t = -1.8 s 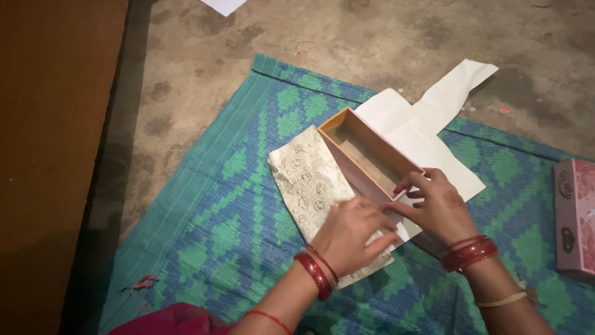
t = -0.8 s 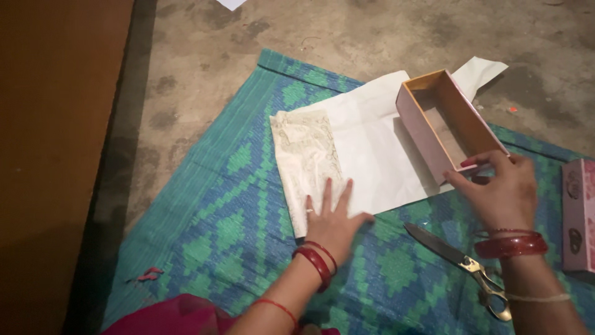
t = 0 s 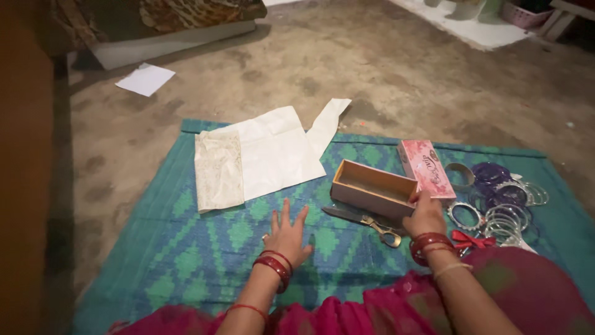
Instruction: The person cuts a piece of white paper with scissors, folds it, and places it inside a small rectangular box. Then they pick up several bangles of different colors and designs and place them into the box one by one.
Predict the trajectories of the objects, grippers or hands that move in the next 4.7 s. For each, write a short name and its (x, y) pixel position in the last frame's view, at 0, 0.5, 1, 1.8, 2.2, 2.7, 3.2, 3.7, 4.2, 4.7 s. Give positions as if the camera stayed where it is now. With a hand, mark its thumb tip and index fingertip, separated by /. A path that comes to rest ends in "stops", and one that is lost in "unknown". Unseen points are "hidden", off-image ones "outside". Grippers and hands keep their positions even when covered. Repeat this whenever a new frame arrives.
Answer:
open rectangular box: (375, 189) (378, 191) (382, 189) (383, 181) (383, 181) (383, 181) (384, 179) (387, 156) stops
gold-handled scissors: (367, 221) (367, 223) (405, 248) (416, 246) (398, 239) stops
thick studded silver bangle: (465, 216) (465, 216) (465, 216) (465, 216) (465, 216) (467, 208) (458, 193) (420, 184) stops
left hand: (310, 251)/(306, 206) (322, 246)/(312, 207) (368, 217)/(356, 189) (424, 233)/(423, 206) (393, 227)/(400, 199) (364, 222)/(378, 206) (388, 218)/(382, 200) (412, 171)/(411, 157) (399, 165)/(405, 159) (401, 169)/(403, 164)
right hand: (407, 216)/(412, 200) (376, 235)/(370, 217) (419, 246)/(423, 234) (426, 260)/(424, 246) (466, 234)/(468, 223) (458, 216)/(466, 210) (469, 196)/(475, 191) (446, 176)/(438, 173) (447, 182)/(441, 172) (449, 173)/(441, 169)

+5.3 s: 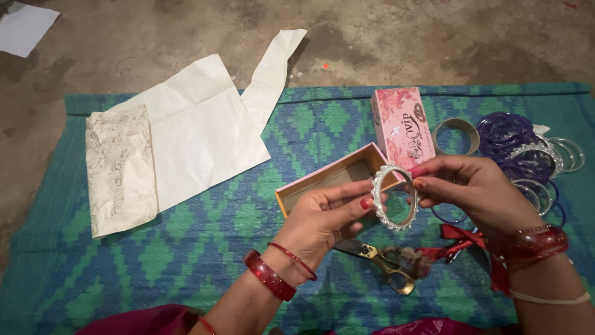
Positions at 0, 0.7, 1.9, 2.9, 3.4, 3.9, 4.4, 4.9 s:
open rectangular box: (333, 181) (333, 181) (363, 215) (390, 210) stops
thick studded silver bangle: (395, 197) (367, 186) (361, 185) (365, 191) (367, 197) (362, 196) (359, 193) (352, 195)
left hand: (368, 200)/(378, 183) (341, 193)/(348, 184) (349, 193)/(347, 182) (353, 212)/(358, 189) (355, 217)/(361, 190) (350, 215)/(356, 188) (342, 189)/(358, 183) (329, 173)/(348, 189)
right hand: (424, 180)/(412, 176) (405, 198)/(392, 175) (405, 206)/(421, 214) (461, 173)/(468, 172) (489, 192)/(527, 181) (513, 189)/(514, 176) (504, 192)/(501, 183) (507, 221)/(520, 206)

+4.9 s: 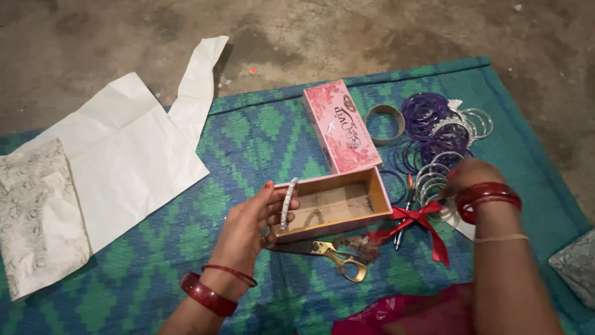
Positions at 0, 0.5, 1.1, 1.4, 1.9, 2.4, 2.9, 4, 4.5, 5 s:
thick studded silver bangle: (288, 203) (291, 203) (296, 213) (296, 205) (308, 206) (312, 210) (315, 213) (306, 201) (303, 200) (299, 201)
bunch of thin silver bangles: (434, 181) (410, 177) (384, 162) (342, 167) (278, 211) (271, 222) (274, 224) (256, 213) (252, 214) (282, 208)
left hand: (268, 183)/(291, 195) (273, 190)/(292, 193) (299, 215)/(305, 203) (302, 210)/(307, 197) (315, 222)/(316, 191) (318, 225)/(319, 192) (320, 229)/(324, 196) (316, 220)/(322, 196) (311, 214)/(318, 193) (309, 217)/(314, 194)
right hand: (445, 196)/(454, 180) (420, 180)/(431, 181) (398, 157)/(394, 141) (382, 169)/(369, 138) (339, 203)/(317, 161) (339, 202)/(321, 175) (347, 205)/(330, 169) (330, 228)/(303, 176) (327, 222)/(307, 173) (362, 180)/(360, 149)

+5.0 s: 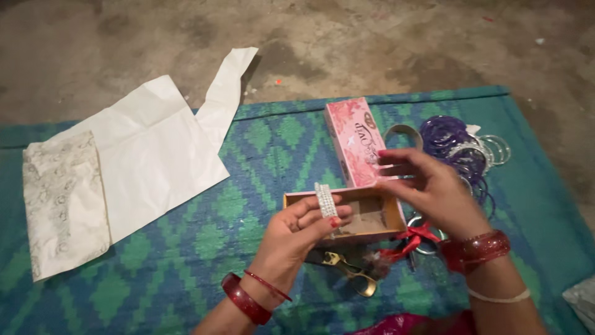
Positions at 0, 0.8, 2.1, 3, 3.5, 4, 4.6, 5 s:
thick studded silver bangle: (322, 205) (317, 219) (334, 218) (335, 216) (328, 210) (325, 208) (330, 222) (332, 223)
bunch of thin silver bangles: (328, 203) (323, 216) (339, 215) (341, 213) (334, 206) (330, 206) (337, 220) (338, 221)
purple bangle: hidden hidden (422, 170) (379, 166) (345, 202) (343, 213) (344, 217) (347, 219)
left hand: (331, 220)/(336, 200) (294, 209)/(315, 199) (317, 203)/(339, 197) (317, 204)/(342, 200) (306, 204)/(327, 197) (342, 218)/(340, 197) (313, 203)/(338, 201) (299, 201)/(340, 201)
right hand: (384, 189)/(383, 159) (441, 215)/(436, 198) (405, 181)/(418, 176) (399, 171)/(395, 171) (364, 205)/(360, 204) (360, 204)/(350, 199) (441, 173)/(442, 168) (406, 181)/(419, 179)

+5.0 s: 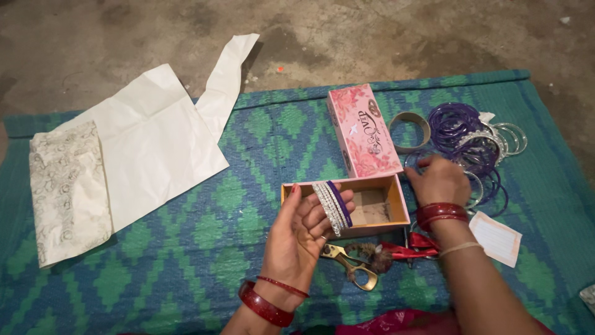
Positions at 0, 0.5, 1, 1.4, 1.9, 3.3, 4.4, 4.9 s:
purple bangle: (419, 164) (421, 168) (378, 150) (343, 193) (346, 198) (336, 200) (339, 203) (344, 203)
purple bangle: hidden hidden hidden hidden hidden (449, 167) (345, 198) (351, 202)
left hand: (292, 187)/(334, 187) (290, 186)/(336, 186) (293, 185)/(338, 187) (294, 185)/(332, 189) (311, 191)/(335, 188) (303, 188)/(328, 186) (302, 192)/(328, 192) (339, 210)/(345, 194)
right hand: (407, 169)/(421, 167) (399, 174)/(414, 176) (391, 167)/(386, 164) (361, 203)/(359, 202) (377, 190)/(366, 186) (445, 160)/(459, 162) (361, 208)/(361, 198) (365, 227)/(338, 168)

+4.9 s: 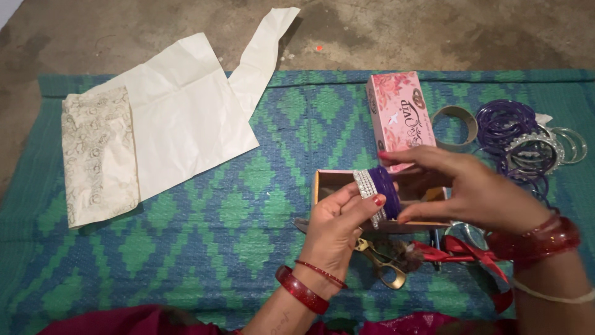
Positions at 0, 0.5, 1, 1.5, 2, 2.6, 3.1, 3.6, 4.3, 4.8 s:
thick studded silver bangle: (364, 195) (364, 201) (368, 196) (370, 196) (360, 199) (360, 201) (353, 197) (350, 198) (355, 207) (355, 207)
bunch of thin silver bangles: (371, 194) (370, 199) (376, 194) (377, 194) (367, 198) (367, 200) (359, 196) (357, 197) (362, 205) (362, 204)
purple bangle: (379, 192) (379, 198) (385, 192) (386, 193) (377, 195) (377, 198) (369, 193) (366, 194) (371, 203) (370, 201)
purple bangle: (384, 191) (384, 197) (390, 191) (391, 192) (381, 195) (382, 198) (373, 193) (370, 194) (376, 202) (375, 198)
purple bangle: (390, 191) (390, 197) (396, 191) (396, 191) (386, 194) (386, 198) (378, 193) (375, 194) (380, 201) (380, 197)
purple bangle: hidden (482, 169) (482, 169) (482, 169) (482, 169) (482, 169) (482, 169) (455, 182) (424, 198) (395, 228)
left hand: (377, 198)/(383, 183) (389, 210)/(396, 187) (399, 220)/(409, 196) (401, 222)/(413, 197) (392, 219)/(399, 204) (392, 221)/(400, 202) (384, 213)/(390, 197) (379, 212)/(385, 196) (368, 195)/(388, 191) (357, 188)/(380, 184)
right hand: (402, 218)/(379, 154) (403, 232)/(376, 177) (397, 230)/(365, 163) (401, 229)/(367, 165) (482, 185)/(480, 165) (447, 193)/(471, 175) (458, 183)/(466, 181) (441, 188)/(447, 185) (431, 187)/(443, 178) (410, 198)/(414, 189)

